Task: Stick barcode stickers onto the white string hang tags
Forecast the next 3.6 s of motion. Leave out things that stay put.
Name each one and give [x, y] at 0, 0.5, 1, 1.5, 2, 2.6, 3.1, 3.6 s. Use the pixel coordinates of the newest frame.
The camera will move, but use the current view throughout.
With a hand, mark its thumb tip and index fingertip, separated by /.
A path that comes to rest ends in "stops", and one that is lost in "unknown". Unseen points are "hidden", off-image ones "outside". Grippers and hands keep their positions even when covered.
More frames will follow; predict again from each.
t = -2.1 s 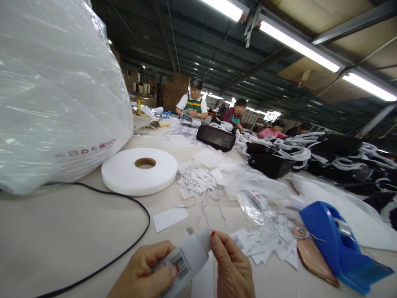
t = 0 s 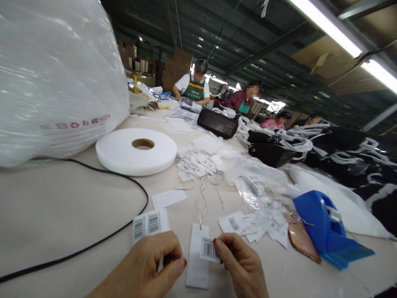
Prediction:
single barcode sticker: [210, 250] [205, 255] [201, 256] [200, 256] [199, 255] [199, 255] [200, 255] hidden
left hand: [184, 262]/[173, 280] outside outside outside [186, 297]/outside [190, 297]/outside outside/[195, 280] [201, 290]/[190, 280]
right hand: [216, 242]/[217, 252] [209, 247]/[209, 256] [206, 249]/[205, 259] [206, 249]/[203, 258] [205, 248]/[203, 258] [205, 250]/[202, 257] [206, 251]/[204, 258] [212, 268]/[200, 251]

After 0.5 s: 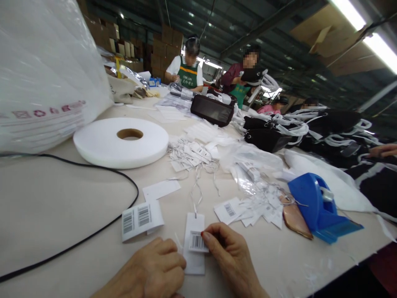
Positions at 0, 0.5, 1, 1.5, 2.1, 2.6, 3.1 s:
left hand: [180, 285]/outside [184, 292]/outside [182, 288]/[170, 297] [181, 284]/[171, 296] [185, 284]/[175, 294] [193, 289]/[190, 266] [196, 275]/[185, 266]
right hand: [204, 233]/[204, 242] [201, 236]/[200, 245] [201, 235]/[199, 244] [200, 235]/[199, 243] [200, 236]/[198, 243] [201, 237]/[199, 244] [207, 254]/[194, 238]

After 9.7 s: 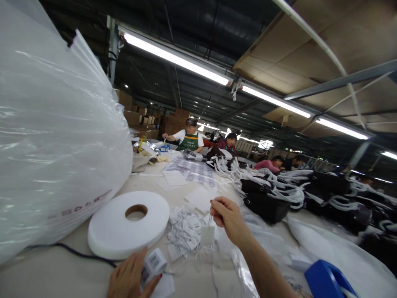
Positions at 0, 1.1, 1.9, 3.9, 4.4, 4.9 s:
strip of barcode stickers: [153, 265] [155, 274] [155, 274] [155, 274] [156, 267] outside
white string hang tag: [208, 235] hidden outside outside outside outside
right hand: [212, 202]/[215, 209] [228, 275]/[231, 282] [243, 275]/[247, 282] outside outside outside

